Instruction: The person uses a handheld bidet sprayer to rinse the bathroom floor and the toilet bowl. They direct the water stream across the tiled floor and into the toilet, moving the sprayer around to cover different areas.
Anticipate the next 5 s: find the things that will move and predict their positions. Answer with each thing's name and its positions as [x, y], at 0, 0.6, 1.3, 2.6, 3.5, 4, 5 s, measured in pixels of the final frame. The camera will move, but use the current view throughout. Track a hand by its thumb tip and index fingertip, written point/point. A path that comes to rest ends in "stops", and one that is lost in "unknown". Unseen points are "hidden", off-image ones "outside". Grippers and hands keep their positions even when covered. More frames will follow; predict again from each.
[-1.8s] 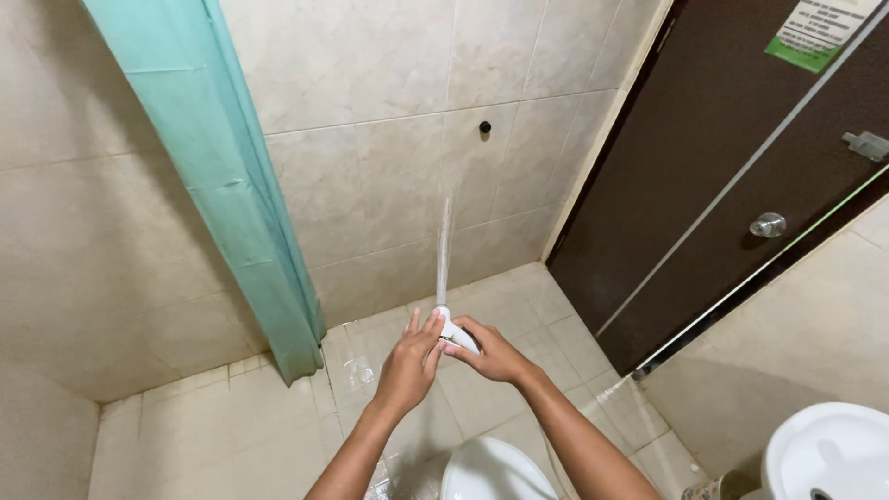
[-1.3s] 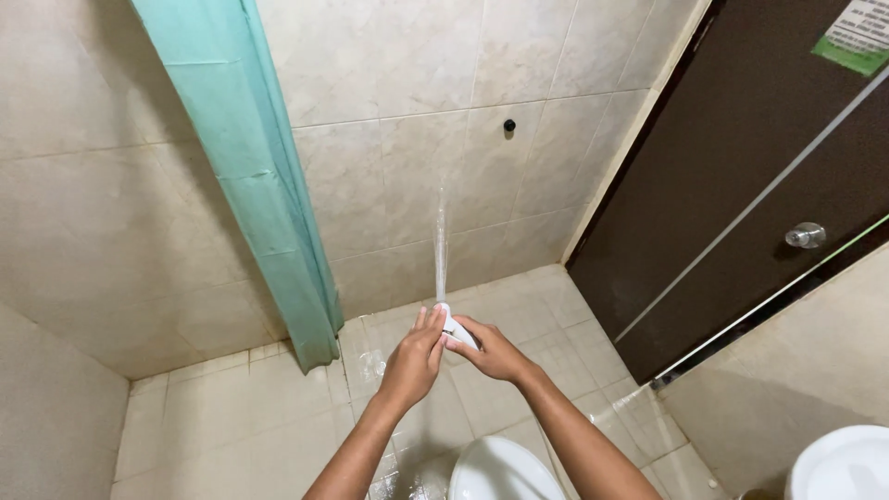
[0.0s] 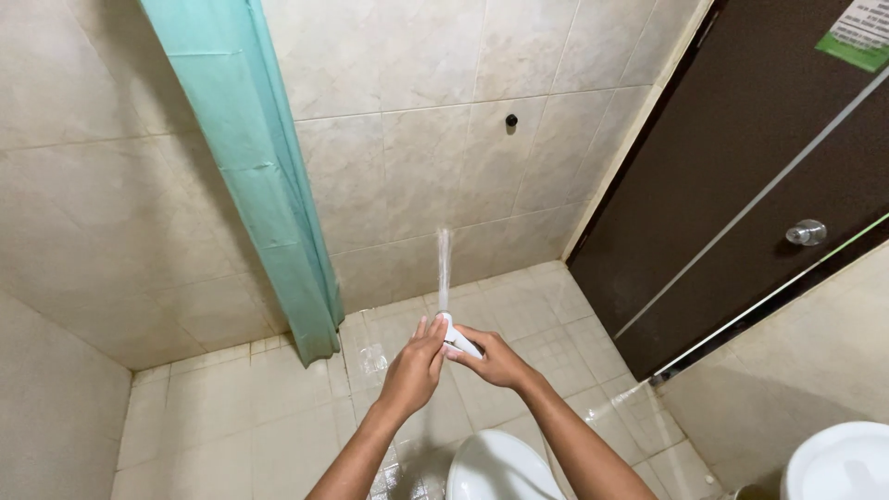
white handheld bidet sprayer: [458, 339] [464, 340] [471, 332] [469, 329] [469, 332] [467, 336] [489, 315]
left hand: [442, 349]/[447, 319] [446, 350]/[451, 320] [453, 342]/[457, 312] [449, 344]/[455, 312] [449, 346]/[456, 313] [448, 353]/[456, 319] [476, 338]/[478, 301]
right hand: [448, 355]/[443, 331] [452, 359]/[447, 334] [460, 353]/[458, 320] [460, 352]/[458, 317] [461, 353]/[459, 317] [463, 355]/[461, 321] [487, 338]/[484, 301]

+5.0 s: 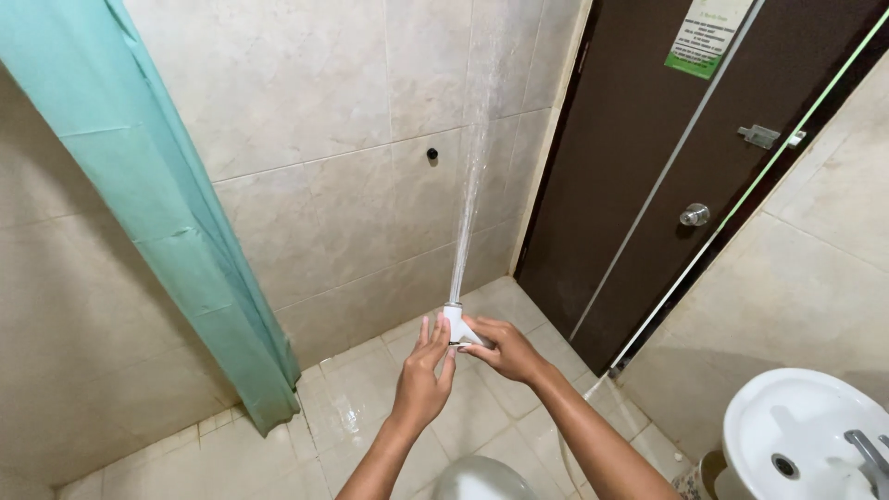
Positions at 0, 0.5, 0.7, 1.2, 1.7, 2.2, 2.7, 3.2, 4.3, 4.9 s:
white handheld bidet sprayer: [461, 329] [467, 309] [466, 309] [464, 314] [457, 309] [450, 321] [443, 333] [436, 332] [395, 328] [378, 335]
left hand: [452, 354]/[448, 317] [456, 334]/[452, 297] [455, 331]/[452, 295] [453, 331]/[451, 298] [445, 326]/[443, 294] [439, 339]/[436, 303] [431, 359]/[427, 321] [428, 362]/[420, 323] [388, 357]/[378, 317] [370, 356]/[363, 321]
right hand: [463, 352]/[454, 316] [467, 331]/[461, 294] [464, 329]/[459, 293] [455, 333]/[453, 302] [450, 328]/[444, 297] [443, 341]/[433, 313] [442, 356]/[432, 320] [437, 355]/[426, 317] [399, 351]/[384, 316] [375, 354]/[364, 330]

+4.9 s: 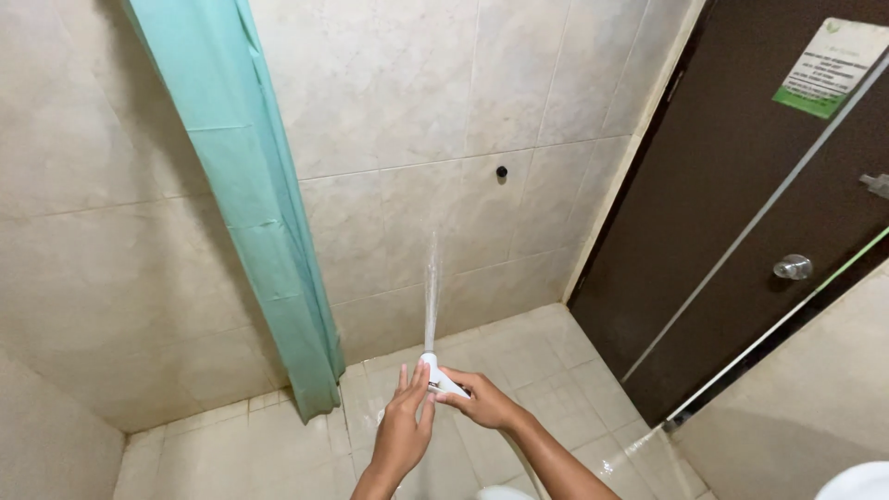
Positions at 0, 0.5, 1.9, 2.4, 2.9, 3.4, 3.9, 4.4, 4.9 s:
white handheld bidet sprayer: [440, 379] [435, 388] [464, 366] [473, 363] [490, 356] [463, 397] [422, 419] [388, 409] [375, 402]
left hand: [431, 399]/[428, 363] [422, 405]/[422, 372] [451, 382]/[455, 351] [458, 377]/[462, 346] [477, 372]/[477, 341] [453, 425]/[448, 385] [416, 455]/[408, 416] [390, 444]/[376, 408] [381, 438]/[360, 406]
right hand: [436, 397]/[426, 371] [426, 403]/[418, 382] [452, 379]/[457, 360] [460, 378]/[470, 370] [477, 375]/[483, 359] [456, 416]/[456, 392] [421, 442]/[420, 417] [397, 427]/[385, 396] [385, 419]/[375, 392]

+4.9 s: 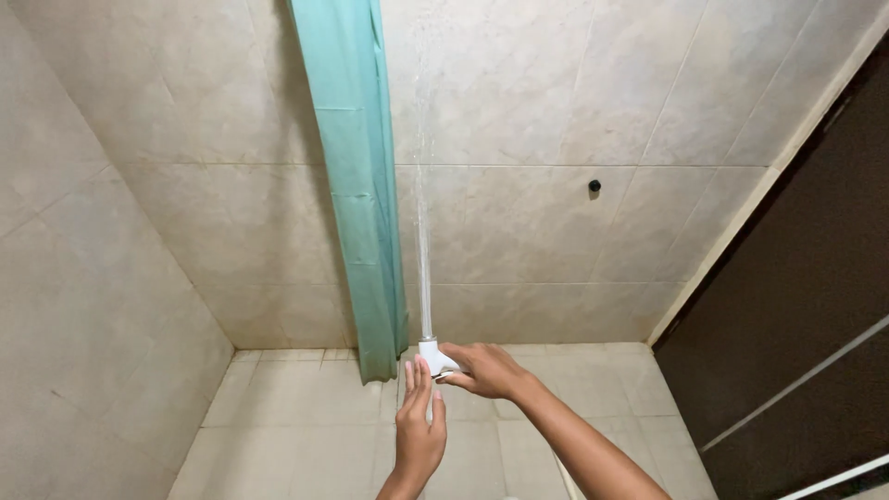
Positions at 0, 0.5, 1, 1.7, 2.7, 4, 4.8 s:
white handheld bidet sprayer: [438, 360] [432, 375] [433, 384] [446, 393] [512, 410] [537, 364] [510, 354]
left hand: [437, 396]/[423, 358] [429, 402]/[416, 370] [430, 406]/[417, 374] [444, 412]/[434, 382] [502, 426]/[502, 394] [522, 398]/[523, 354] [504, 398]/[495, 350]
right hand: [444, 379]/[440, 351] [436, 399]/[427, 371] [432, 407]/[422, 387] [441, 412]/[439, 401] [503, 424]/[502, 413] [530, 385]/[532, 359] [509, 376]/[514, 354]

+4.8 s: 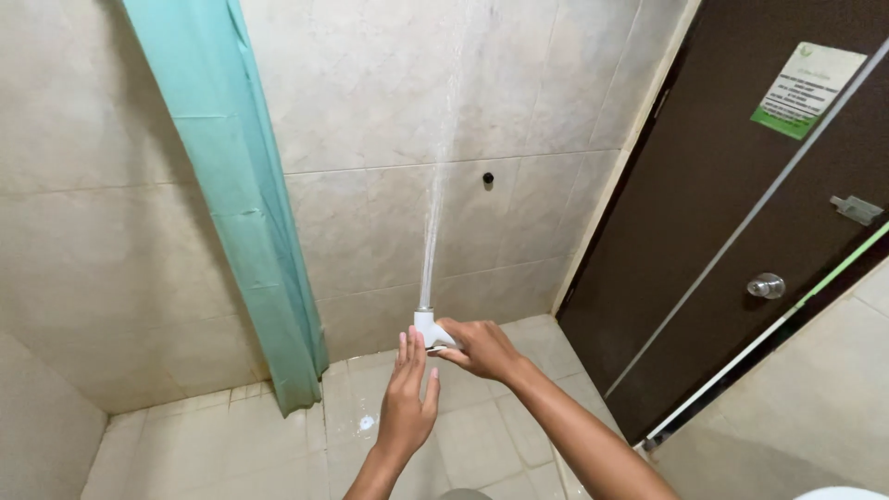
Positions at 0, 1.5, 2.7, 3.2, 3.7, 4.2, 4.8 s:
white handheld bidet sprayer: [433, 332] [416, 363] [471, 373] [474, 370] [465, 365] [421, 359] [379, 377]
left hand: [434, 374]/[418, 331] [417, 406]/[399, 365] [466, 408]/[456, 364] [466, 399]/[459, 358] [460, 393]/[452, 355] [417, 389]/[408, 352] [379, 405]/[368, 372]
right hand: [436, 353]/[437, 331] [419, 384]/[420, 357] [462, 393]/[465, 369] [465, 388]/[465, 366] [458, 384]/[459, 365] [415, 380]/[415, 360] [376, 397]/[370, 379]

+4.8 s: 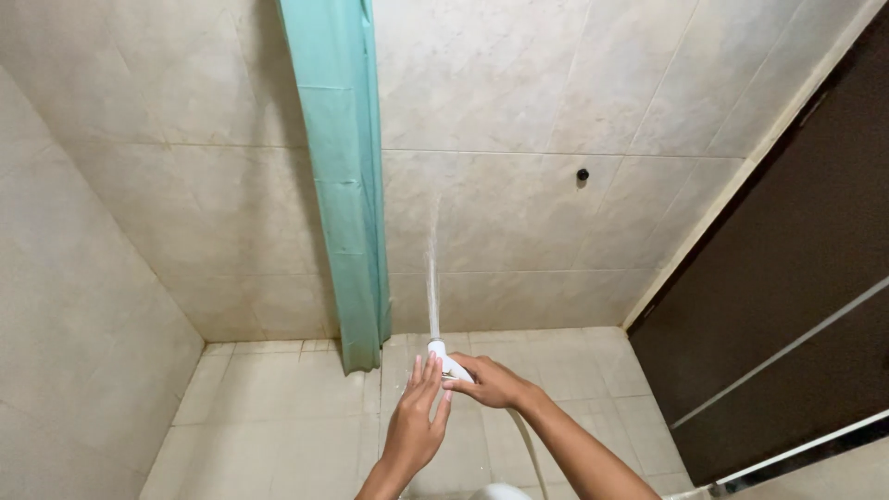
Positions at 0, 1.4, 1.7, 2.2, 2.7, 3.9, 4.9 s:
white handheld bidet sprayer: [449, 365] [464, 396] [466, 380] [462, 312] [467, 279] [527, 258] [496, 261]
left hand: [447, 395]/[439, 359] [460, 411]/[452, 379] [462, 393]/[455, 364] [455, 323]/[454, 299] [460, 286]/[461, 268] [522, 264]/[521, 254] [491, 267]/[491, 258]
right hand: [444, 385]/[437, 365] [458, 409]/[456, 394] [459, 392]/[459, 381] [454, 320]/[455, 315] [458, 285]/[462, 282] [523, 261]/[522, 258] [490, 262]/[493, 267]

